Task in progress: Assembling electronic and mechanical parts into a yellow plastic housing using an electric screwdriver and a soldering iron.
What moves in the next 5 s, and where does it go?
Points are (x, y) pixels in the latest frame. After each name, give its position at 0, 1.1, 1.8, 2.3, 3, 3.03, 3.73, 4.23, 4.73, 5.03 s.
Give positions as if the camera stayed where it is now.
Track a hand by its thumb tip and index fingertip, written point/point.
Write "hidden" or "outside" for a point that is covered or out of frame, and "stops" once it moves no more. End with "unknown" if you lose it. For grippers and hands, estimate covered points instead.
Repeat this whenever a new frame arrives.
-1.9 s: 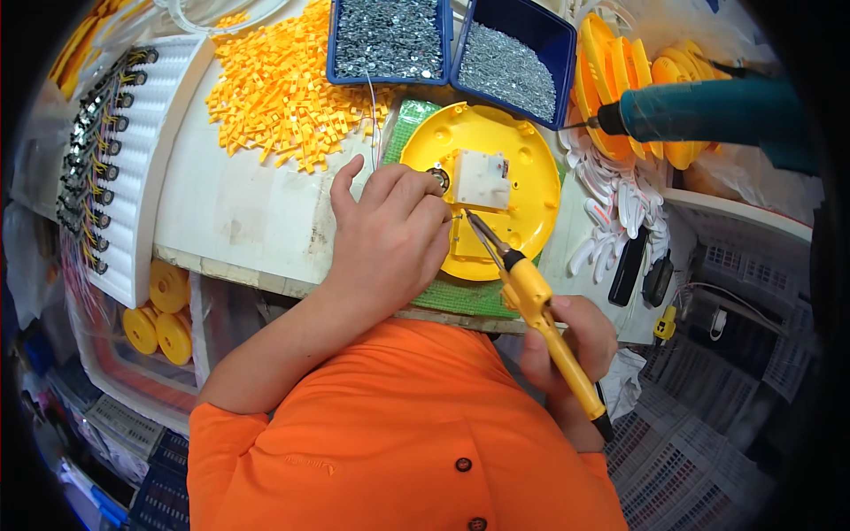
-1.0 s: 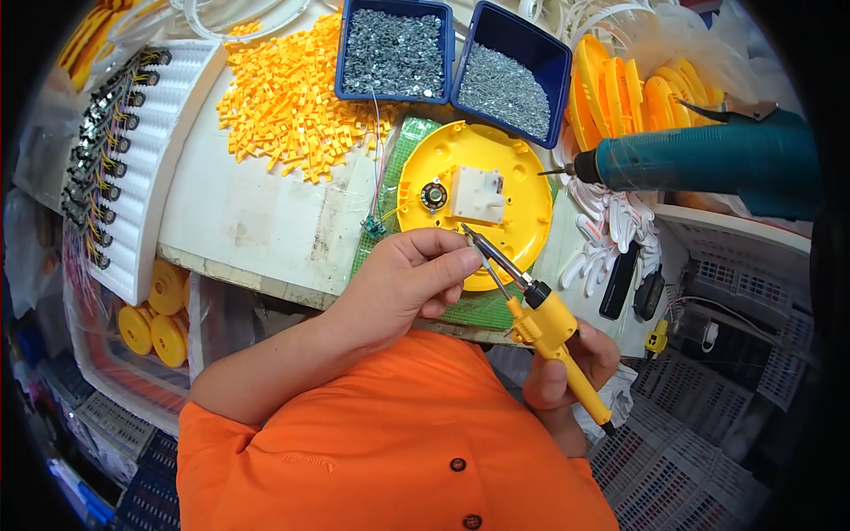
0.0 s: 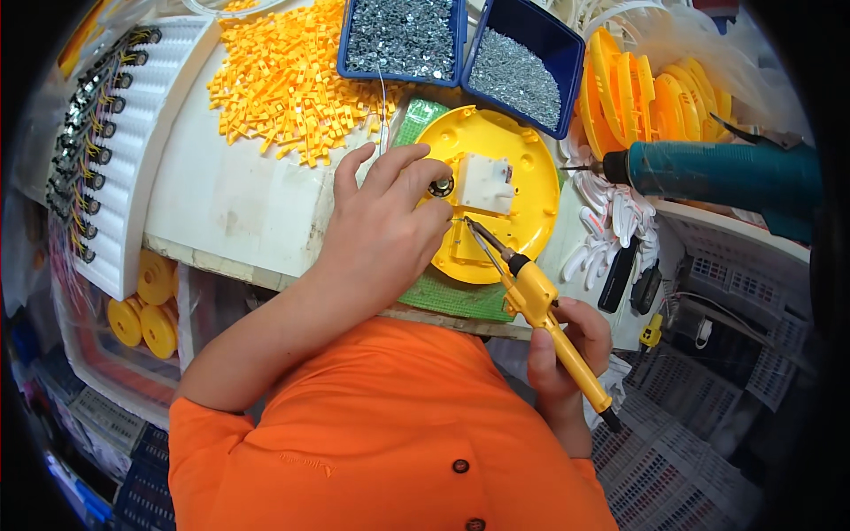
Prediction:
yellow soldering iron: (539, 301) (524, 300) (557, 305) (562, 303) (564, 311) (562, 310) (567, 319) (555, 331) (536, 334) (530, 337)
small green circuit board with wires: hidden hidden hidden hidden (365, 211) (365, 208) (373, 206) (409, 205) (376, 211) (377, 218)
right hand: (532, 336)/(562, 302) (517, 340)/(543, 308) (546, 341)/(585, 311) (550, 342)/(588, 310) (554, 349)/(589, 319) (554, 350)/(589, 318) (559, 350)/(588, 321) (551, 357)/(579, 334) (525, 361)/(558, 343) (516, 370)/(551, 345)

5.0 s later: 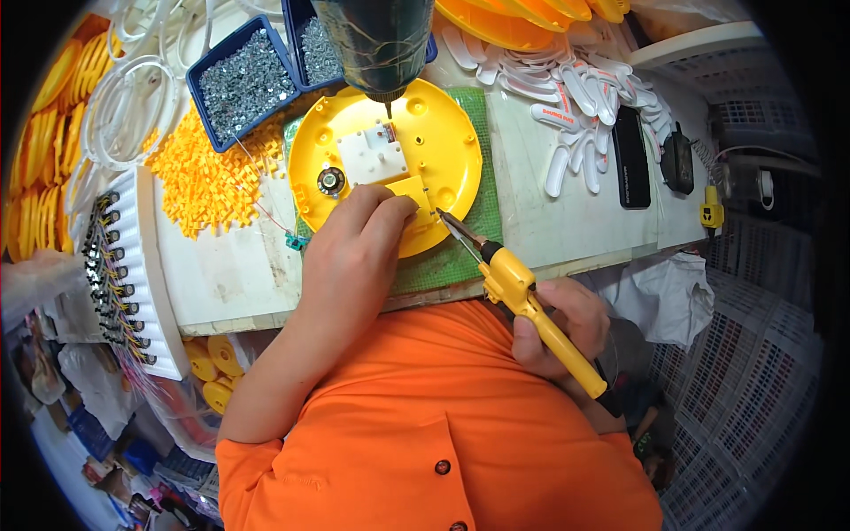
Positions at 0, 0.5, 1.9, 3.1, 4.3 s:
yellow soldering iron: (515, 284) (511, 286) (500, 155) (505, 194) (534, 192)
round yellow plastic housing: (385, 167) (385, 167) (385, 166) (389, 216) (384, 217)
small green circuit board with wires: (296, 242) (297, 241) (294, 239) (278, 265) hidden
left hand: (401, 227)/(405, 215) (408, 226)/(415, 215) (394, 220)/(405, 208) (167, 237)/(164, 233) (363, 205)/(352, 200)
right hand: (516, 326)/(544, 285) (515, 326)/(539, 285) (464, 196)/(481, 145) (485, 232)/(489, 191) (557, 210)/(546, 164)

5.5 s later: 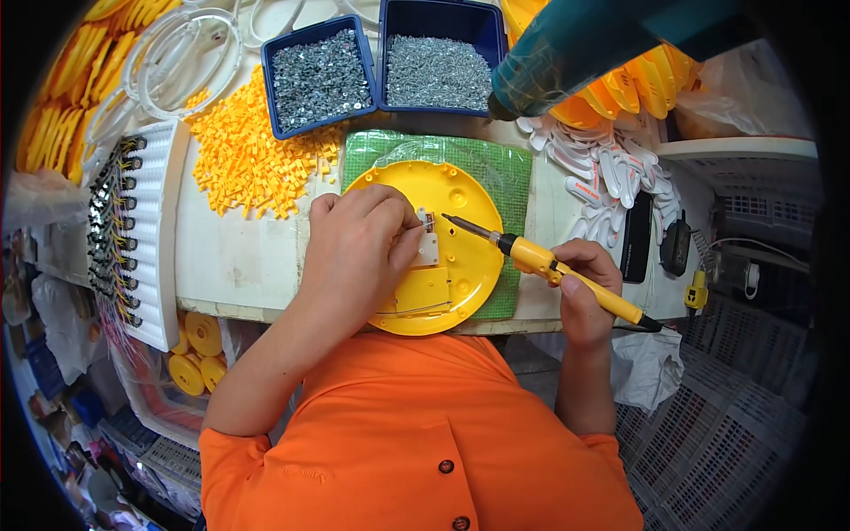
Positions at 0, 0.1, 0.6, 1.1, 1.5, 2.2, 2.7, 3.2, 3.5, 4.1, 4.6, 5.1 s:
yellow soldering iron: (545, 263) (542, 264) (530, 266) (533, 264) (527, 266) (559, 260) (563, 258) (553, 280) (539, 292) (708, 343) (706, 295) (714, 297)
right hand: (568, 282)/(555, 252) (564, 282)/(552, 253) (551, 285)/(541, 256) (556, 285)/(545, 255) (550, 286)/(538, 257) (581, 282)/(571, 250) (584, 284)/(577, 247) (585, 301)/(566, 260) (567, 308)/(550, 269) (706, 359)/(708, 344) (704, 301)/(703, 292) (518, 289)/(524, 280)

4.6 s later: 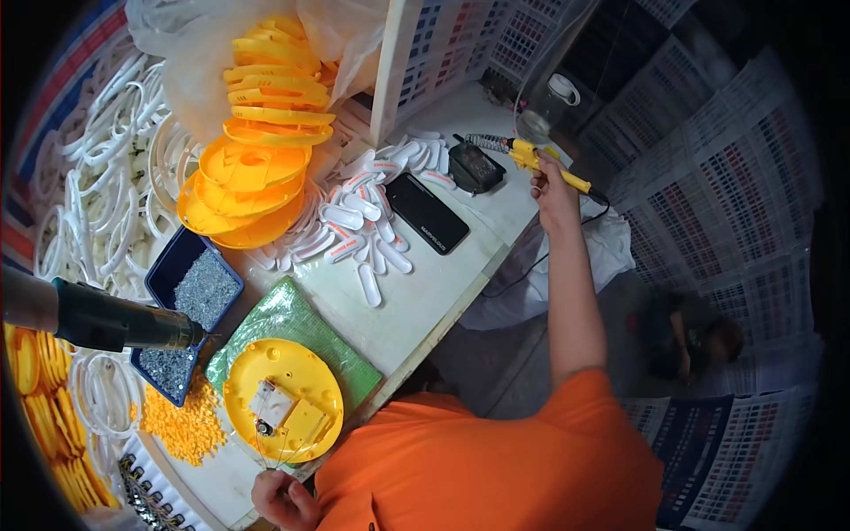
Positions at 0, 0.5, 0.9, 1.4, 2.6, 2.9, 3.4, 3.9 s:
small green circuit board with wires: (274, 474) (274, 474) (281, 473) (274, 470) (254, 438) (259, 440) stops
left hand: (287, 482)/(275, 473) (223, 491)/(210, 482) (223, 459)/(215, 455) (224, 405)/(222, 400) (246, 439)/(238, 435) (263, 442)/(260, 440) (274, 449)/(256, 436) (257, 446)/(248, 431)
right hand: (543, 160)/(536, 156) (348, 369)/(338, 364) (299, 467)/(271, 466) (293, 463)/(269, 465) (270, 437)/(248, 432) (275, 438)/(251, 435) (275, 442)/(242, 431) (276, 438)/(259, 428)

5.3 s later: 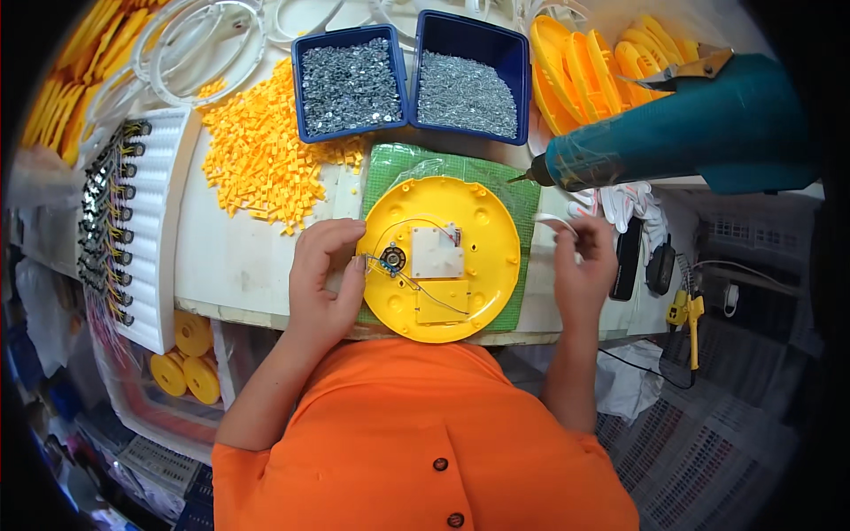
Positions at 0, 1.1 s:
curved white plastic piece: (555, 222) (431, 180)
right hand: (560, 230)/(564, 227) (455, 186)/(445, 172)

